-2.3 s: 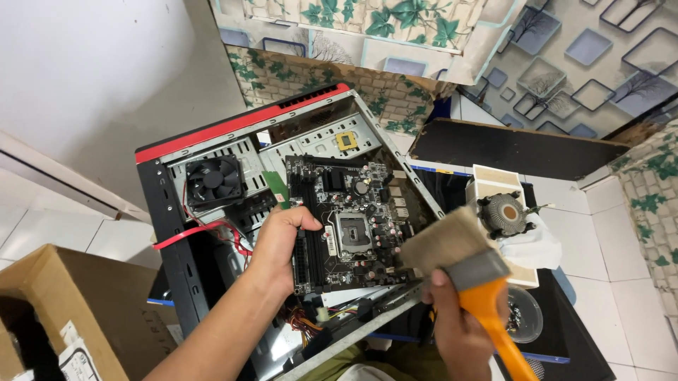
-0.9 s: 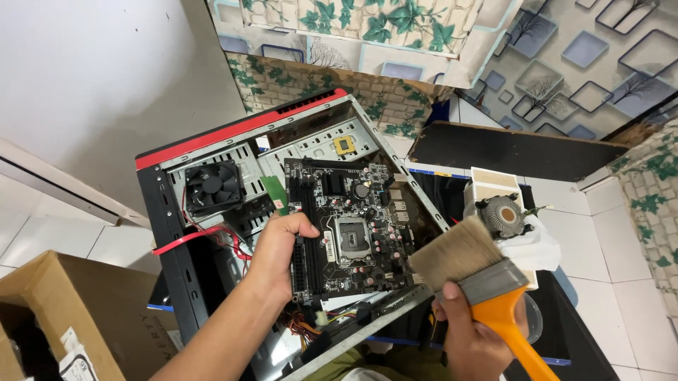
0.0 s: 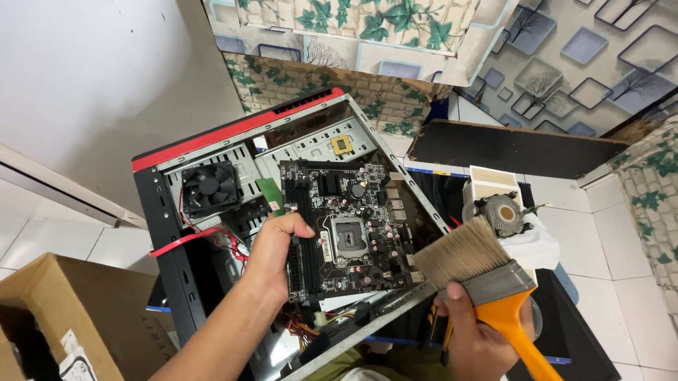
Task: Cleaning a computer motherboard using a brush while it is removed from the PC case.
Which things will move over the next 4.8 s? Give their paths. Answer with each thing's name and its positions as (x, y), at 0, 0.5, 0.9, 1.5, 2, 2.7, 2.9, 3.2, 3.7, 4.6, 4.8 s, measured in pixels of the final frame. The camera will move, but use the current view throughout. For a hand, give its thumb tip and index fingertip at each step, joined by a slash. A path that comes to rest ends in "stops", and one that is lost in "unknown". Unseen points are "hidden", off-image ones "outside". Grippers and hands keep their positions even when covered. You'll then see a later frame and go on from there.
wide brush with orange handle: (493, 285) (448, 279) (474, 276) (467, 280) (449, 274) (439, 272) (481, 288) (466, 282) (472, 284) (460, 279) (445, 271)
left hand: (309, 236)/(299, 213) (311, 238)/(304, 224) (310, 236)/(307, 219) (309, 234)/(307, 218) (311, 236)/(310, 219) (310, 237)/(311, 218) (311, 236)/(313, 218) (311, 236)/(314, 215) (311, 236)/(315, 218) (310, 235)/(310, 212) (309, 236)/(300, 229)
right hand: (455, 280)/(487, 275) (422, 293)/(441, 288) (441, 281)/(465, 271) (435, 283)/(455, 279) (424, 286)/(443, 283) (420, 290)/(435, 279) (441, 285)/(461, 285) (435, 290)/(454, 284) (439, 289)/(462, 280) (430, 287)/(458, 273) (421, 289)/(446, 275)

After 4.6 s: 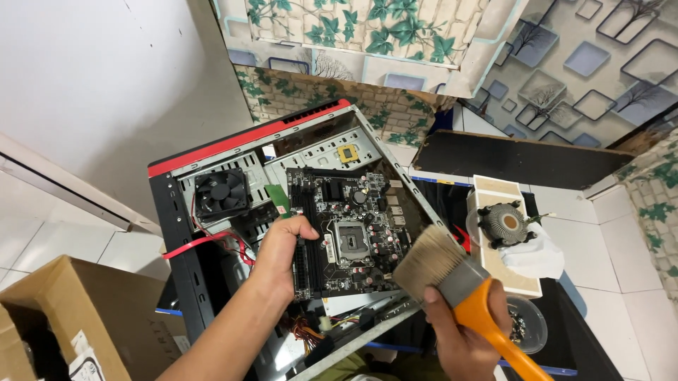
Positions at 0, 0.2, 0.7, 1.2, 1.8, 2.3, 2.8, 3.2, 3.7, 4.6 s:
wide brush with orange handle: (461, 284) (446, 277) (472, 281) (476, 279) (468, 281) (466, 279) (473, 282) (466, 279) (471, 280) (440, 282)
left hand: (316, 239)/(317, 218) (315, 240)/(307, 234) (317, 240)/(316, 220) (315, 241)/(317, 221) (315, 241)/(315, 221) (316, 240)/(305, 236) (316, 241)/(316, 222) (314, 241)/(315, 223) (316, 240)/(314, 220) (317, 242)/(300, 216)
right hand: (431, 292)/(458, 278) (423, 293)/(448, 280) (442, 293)/(458, 281) (447, 288)/(466, 274) (440, 295)/(454, 284) (440, 292)/(454, 280) (444, 289)/(463, 275) (433, 286)/(455, 283) (436, 290)/(448, 278) (422, 296)/(437, 273)

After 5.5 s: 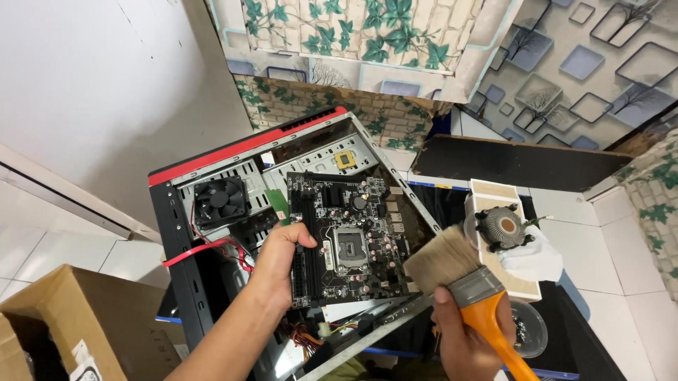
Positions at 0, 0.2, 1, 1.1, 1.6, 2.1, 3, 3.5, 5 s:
wide brush with orange handle: (472, 288) (446, 291) (436, 285) (457, 290) (449, 282) (457, 281) (437, 277) (457, 271) (486, 270)
left hand: (313, 246)/(295, 222) (313, 246)/(307, 224) (314, 248)/(313, 224) (313, 247)/(312, 224) (314, 246)/(285, 220) (314, 252)/(307, 225) (321, 259)/(320, 220) (321, 259)/(316, 211) (318, 253)/(296, 214)
right hand: (442, 291)/(460, 292) (420, 303)/(440, 297) (411, 298)/(442, 299) (423, 293)/(448, 300) (425, 294)/(459, 256) (429, 293)/(466, 266) (418, 297)/(442, 295) (434, 292)/(453, 281) (463, 284)/(485, 267)

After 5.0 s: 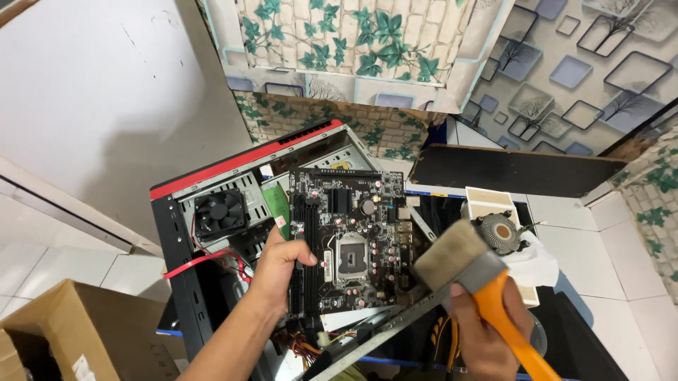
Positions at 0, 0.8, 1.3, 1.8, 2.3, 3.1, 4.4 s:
wide brush with orange handle: (477, 274) (479, 278) (467, 275) (470, 281) (450, 285) (410, 272) (407, 280)
green RAM stick: (276, 208) (288, 213) (288, 213) (285, 213) (288, 213) (292, 219) (273, 221)
left hand: (313, 260)/(292, 223) (320, 270)/(321, 228) (322, 270)/(319, 233) (319, 269)/(316, 233) (321, 269)/(320, 224) (327, 274)/(319, 242) (320, 265)/(303, 233)
right hand: (455, 288)/(476, 271) (449, 292)/(489, 280) (445, 290)/(461, 282) (449, 303)/(464, 290) (428, 298)/(449, 280) (394, 296)/(420, 295) (386, 302)/(417, 291)

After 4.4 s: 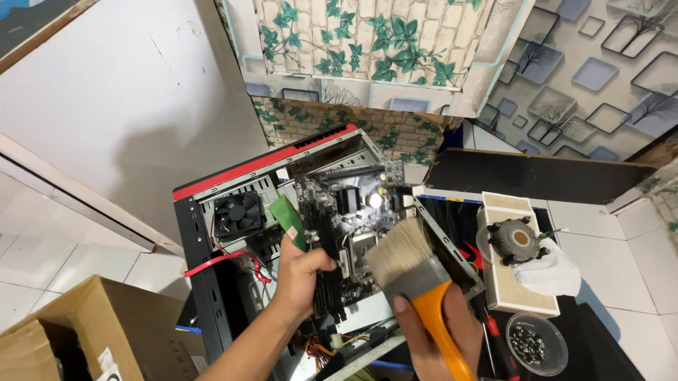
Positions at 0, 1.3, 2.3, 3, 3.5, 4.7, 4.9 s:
black computer motherboard: (356, 239) (362, 239) (347, 228) (342, 225) (349, 230) (335, 219) (336, 219)
wide brush with orange handle: (420, 283) (413, 293) (409, 305) (410, 300) (396, 298) (475, 295) (411, 299)
green RAM stick: (288, 222) (289, 218) (270, 215) (266, 214) (273, 216) (259, 217) (260, 217)
left hand: (333, 266)/(318, 234) (332, 266)/(318, 238) (312, 255)/(302, 228) (310, 254)/(296, 230) (316, 258)/(302, 234) (301, 243)/(295, 237) (301, 244)/(298, 235)
right hand: (398, 304)/(430, 294) (399, 318)/(427, 298) (398, 336)/(411, 307) (397, 322)/(417, 305) (379, 323)/(403, 301) (450, 302)/(486, 280) (405, 319)/(440, 305)

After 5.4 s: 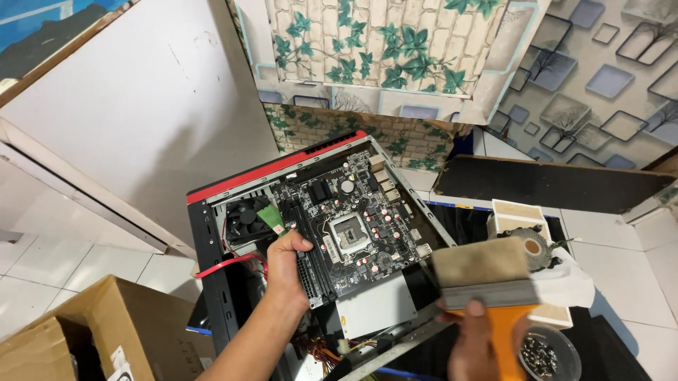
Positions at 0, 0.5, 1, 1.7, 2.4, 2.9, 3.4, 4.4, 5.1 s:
black computer motherboard: (347, 226) (346, 227) (357, 239) (366, 247) (368, 250) (374, 255) (378, 257) (371, 281) (369, 273)
wide brush with orange handle: (488, 296) (469, 304) (509, 297) (480, 301) (500, 287) (480, 289) (486, 309) (520, 313) (529, 309)
green RAM stick: (272, 220) (273, 219) (281, 216) (292, 219) (294, 217) (304, 216) (314, 218) (314, 219) (308, 215)
left hand: (311, 249)/(302, 248) (310, 248)/(301, 247) (320, 260)/(312, 227) (329, 266)/(322, 222) (325, 270)/(326, 236) (339, 252)/(329, 220) (342, 220)/(336, 220) (353, 235)/(347, 215) (349, 232)/(341, 220)
right hand: (475, 303)/(441, 309) (449, 313)/(435, 308) (499, 298)/(537, 279) (473, 320)/(494, 307) (492, 300)/(491, 292) (491, 301)/(468, 285) (479, 325)/(465, 338) (510, 319)/(515, 297) (514, 314)/(510, 302)

